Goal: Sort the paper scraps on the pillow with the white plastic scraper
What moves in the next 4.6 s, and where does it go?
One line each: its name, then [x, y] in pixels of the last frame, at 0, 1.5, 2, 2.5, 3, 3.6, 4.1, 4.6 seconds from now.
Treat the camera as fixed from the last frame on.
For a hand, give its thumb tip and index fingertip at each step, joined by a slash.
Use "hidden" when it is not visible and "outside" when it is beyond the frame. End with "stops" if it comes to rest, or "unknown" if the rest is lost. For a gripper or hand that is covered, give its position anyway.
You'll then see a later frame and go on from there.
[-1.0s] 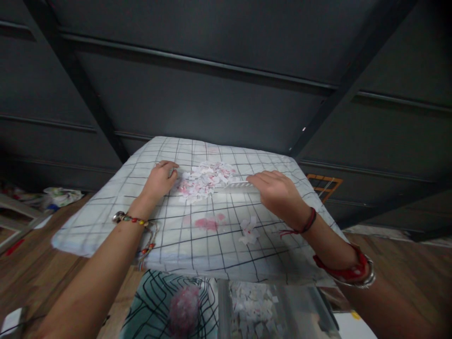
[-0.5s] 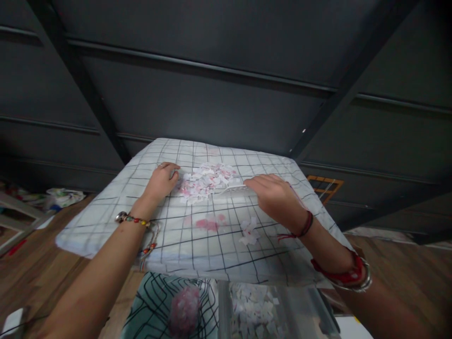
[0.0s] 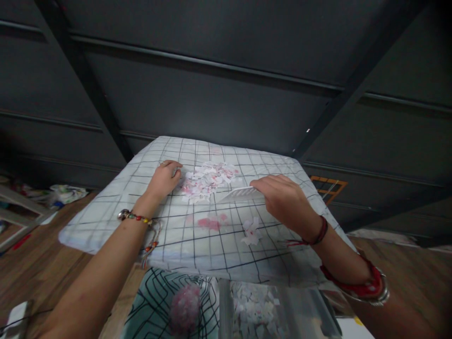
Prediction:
white plastic scraper: [239, 193] [237, 189] [255, 194] [263, 210] [229, 203] [210, 189] [228, 183] [217, 194]
left hand: [178, 172]/[183, 169] [178, 172]/[183, 169] [179, 173]/[184, 169] [179, 172]/[183, 169] [177, 172]/[182, 168] [169, 171]/[171, 167] [171, 173]/[170, 171] [172, 174]/[171, 172]
right hand: [266, 188]/[249, 190] [267, 186]/[254, 189] [282, 186]/[267, 188] [293, 198]/[277, 204] [256, 196]/[241, 201] [235, 181]/[222, 185] [255, 177]/[238, 177] [238, 188]/[229, 195]

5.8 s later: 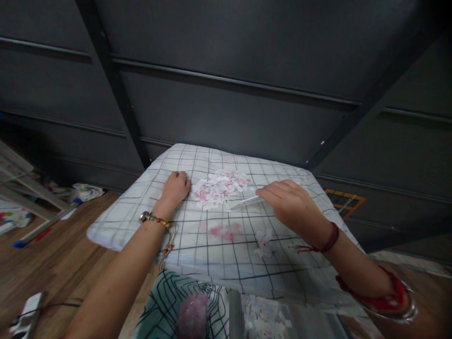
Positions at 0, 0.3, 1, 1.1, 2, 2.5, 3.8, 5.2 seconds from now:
white plastic scraper: [246, 202] [229, 197] [236, 202] [245, 202] [252, 201] [269, 210] [266, 185] [270, 189]
right hand: [269, 194]/[258, 200] [253, 193]/[241, 198] [260, 196]/[250, 204] [271, 194]/[259, 201] [278, 190]/[263, 194] [294, 198]/[278, 204] [290, 183]/[275, 181] [297, 185]/[282, 184]

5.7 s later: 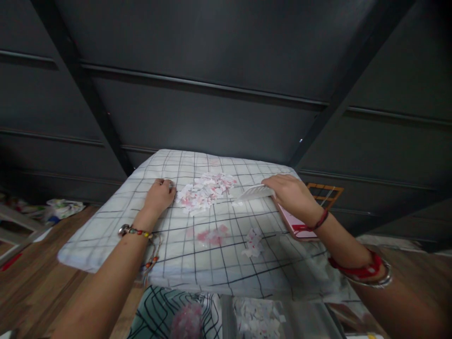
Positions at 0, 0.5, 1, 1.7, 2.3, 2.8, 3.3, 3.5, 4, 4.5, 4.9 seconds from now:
white plastic scraper: [253, 192] [256, 195] [253, 198] [258, 213] [261, 204] [230, 191] [249, 178] [247, 173] [208, 192] [205, 195] [223, 194]
right hand: [275, 187]/[261, 188] [277, 189]/[263, 190] [273, 192]/[262, 194] [285, 203]/[268, 205] [285, 199]/[269, 198] [252, 186]/[238, 187] [272, 178]/[257, 175] [266, 172]/[255, 171] [226, 186]/[219, 189] [214, 187]/[210, 190] [246, 184]/[232, 189]

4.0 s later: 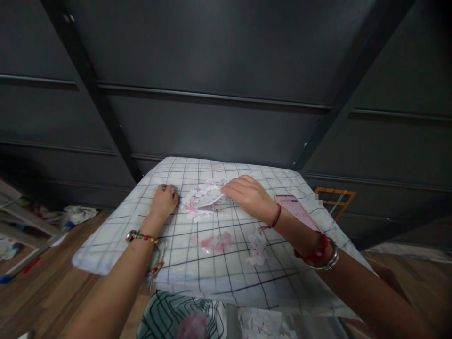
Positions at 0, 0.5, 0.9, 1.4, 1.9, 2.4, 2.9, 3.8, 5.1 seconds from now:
white plastic scraper: [211, 199] [208, 201] [226, 201] [232, 206] [236, 213] [236, 211] [254, 213] [249, 210] [232, 206]
right hand: [228, 192]/[222, 195] [217, 193]/[213, 197] [248, 190]/[234, 195] [258, 195]/[244, 202] [261, 204]/[251, 211] [262, 202]/[252, 210] [278, 200]/[266, 210] [273, 198]/[260, 203] [258, 201]/[243, 202]

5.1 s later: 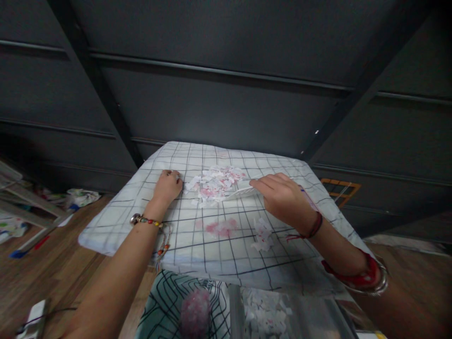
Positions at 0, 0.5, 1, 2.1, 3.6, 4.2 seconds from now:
white plastic scraper: [239, 192] [240, 194] [240, 195] [235, 205] [240, 195] [255, 196]
right hand: [266, 188]/[251, 189] [266, 189]/[251, 192] [269, 192]/[253, 195] [262, 196]/[247, 200] [267, 186]/[249, 189] [278, 183]/[260, 186]

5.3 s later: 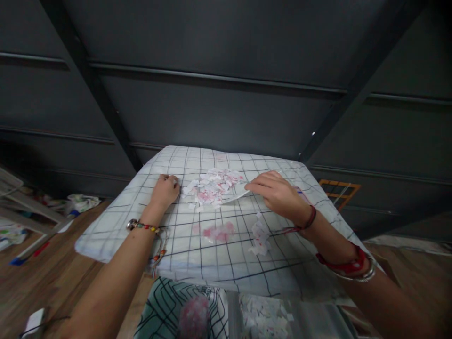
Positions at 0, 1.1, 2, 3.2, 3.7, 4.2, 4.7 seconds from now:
white plastic scraper: [235, 196] [248, 199] [253, 201] [235, 192] [245, 199] [249, 197] [258, 200]
right hand: [259, 186]/[243, 191] [275, 185]/[261, 192] [276, 187]/[262, 193] [254, 188]/[243, 189] [268, 189]/[252, 195] [275, 188]/[257, 192] [281, 189]/[266, 192]

